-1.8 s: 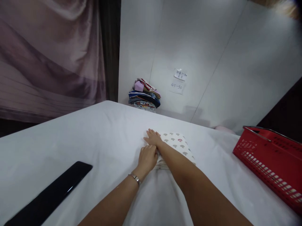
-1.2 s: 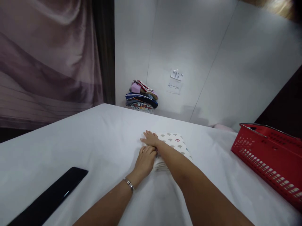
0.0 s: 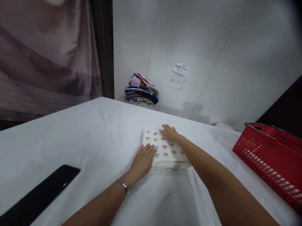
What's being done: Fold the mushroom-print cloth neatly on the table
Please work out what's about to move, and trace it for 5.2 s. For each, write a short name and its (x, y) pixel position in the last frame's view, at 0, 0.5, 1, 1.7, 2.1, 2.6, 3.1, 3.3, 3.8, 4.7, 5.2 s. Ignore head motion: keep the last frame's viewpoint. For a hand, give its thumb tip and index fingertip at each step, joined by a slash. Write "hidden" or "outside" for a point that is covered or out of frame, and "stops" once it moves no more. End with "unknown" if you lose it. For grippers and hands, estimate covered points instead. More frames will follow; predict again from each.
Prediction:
folded mushroom-print cloth: (164, 148) (166, 148) (166, 147) (170, 147) (172, 147) (174, 148) stops
left hand: (149, 157)/(157, 151) (150, 157)/(157, 151) (149, 153)/(154, 147) (168, 172)/(170, 159) (166, 172)/(172, 164) (167, 172)/(172, 163) (178, 163)/(179, 161) (178, 164)/(178, 162) (176, 160)/(177, 159) (181, 167)/(181, 164) (179, 168)/(180, 163)
right hand: (160, 130)/(161, 125) (171, 133)/(173, 128) (181, 148)/(186, 140) (190, 147)/(190, 142) (196, 150)/(193, 146) (191, 159)/(187, 156) (192, 160)/(187, 156) (191, 160)/(186, 156) (190, 160)/(185, 154) (193, 165)/(187, 159) (194, 165)/(188, 158)

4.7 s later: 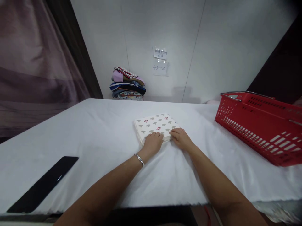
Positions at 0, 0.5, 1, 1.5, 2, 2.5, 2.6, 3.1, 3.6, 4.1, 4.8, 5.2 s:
left hand: (162, 141)/(163, 139) (161, 142)/(162, 138) (160, 141)/(162, 138) (159, 142)/(162, 137) (159, 142)/(162, 137) (157, 144)/(163, 138) (157, 144)/(163, 139) (147, 136)/(149, 138) (136, 135)/(139, 135) (133, 129)/(135, 128) (135, 125)/(136, 122) (133, 125)/(137, 123)
right hand: (173, 137)/(168, 134) (174, 137)/(168, 133) (184, 132)/(180, 125) (184, 132)/(182, 126) (182, 132)/(179, 129) (182, 133)/(180, 130) (181, 133)/(180, 128) (165, 134)/(164, 130) (136, 142)/(137, 132) (140, 146)/(138, 133) stops

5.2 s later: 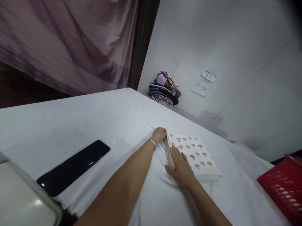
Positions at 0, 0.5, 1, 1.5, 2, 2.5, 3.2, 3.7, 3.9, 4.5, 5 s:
left hand: (164, 134)/(168, 134) (164, 134)/(167, 134) (163, 133)/(165, 134) (163, 136)/(163, 135) (166, 145)/(169, 145) (165, 145)/(167, 147) (162, 140)/(164, 140) (165, 135)/(164, 134) (164, 134)/(164, 135) (164, 132)/(163, 131) (163, 131)/(163, 132)

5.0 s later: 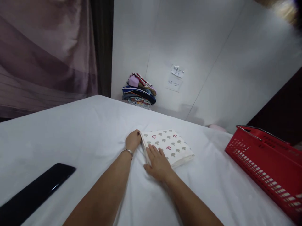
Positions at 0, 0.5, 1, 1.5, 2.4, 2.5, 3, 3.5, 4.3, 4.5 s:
left hand: (140, 134)/(141, 134) (151, 139)/(152, 134) (151, 139)/(152, 133) (161, 147)/(157, 138) (176, 158)/(177, 148) (178, 159)/(181, 151) (177, 161)/(180, 153) (161, 144)/(155, 135) (150, 134)/(147, 133) (152, 147)/(146, 145)
right hand: (145, 166)/(146, 148) (144, 166)/(146, 148) (146, 181)/(149, 157) (181, 136)/(178, 133) (170, 127)/(170, 128) (169, 128)/(170, 127) (171, 128)/(172, 125) (172, 143)/(172, 136) (186, 151)/(187, 144) (188, 140)/(189, 133)

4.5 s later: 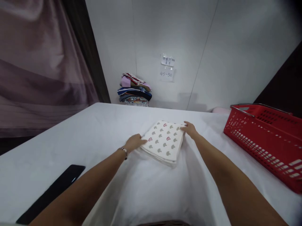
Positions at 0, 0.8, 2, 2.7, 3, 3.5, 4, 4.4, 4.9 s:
folded mushroom-print cloth: (163, 141) (163, 143) (162, 147) stops
left hand: (147, 141)/(142, 141) (143, 159)/(149, 149) (143, 160)/(147, 152) (144, 159)/(147, 153) (143, 157)/(147, 154) (143, 154)/(145, 154) (144, 154)/(145, 153) (144, 154)/(145, 152) (141, 155)/(145, 151)
right hand: (181, 129)/(183, 123) (171, 166)/(167, 156) (165, 161)/(163, 155) (164, 163)/(163, 158) (166, 159)/(163, 154) (165, 160)/(163, 156) (162, 161)/(156, 161) (153, 163)/(151, 159) (146, 156)/(143, 155)

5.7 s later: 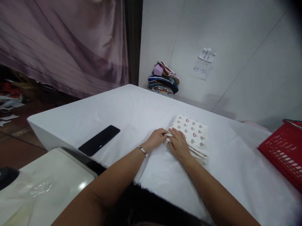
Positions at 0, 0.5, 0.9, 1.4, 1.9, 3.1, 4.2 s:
left hand: (166, 136)/(170, 135) (168, 142)/(171, 137) (165, 142)/(171, 137) (173, 140)/(181, 138) (175, 140)/(181, 139) (182, 145)/(184, 148) (195, 151)/(195, 151)
right hand: (171, 141)/(167, 139) (172, 142)/(168, 139) (183, 147)/(181, 147) (189, 152)/(184, 148) (189, 151)/(186, 148) (195, 152)/(191, 148) (194, 141)/(187, 136)

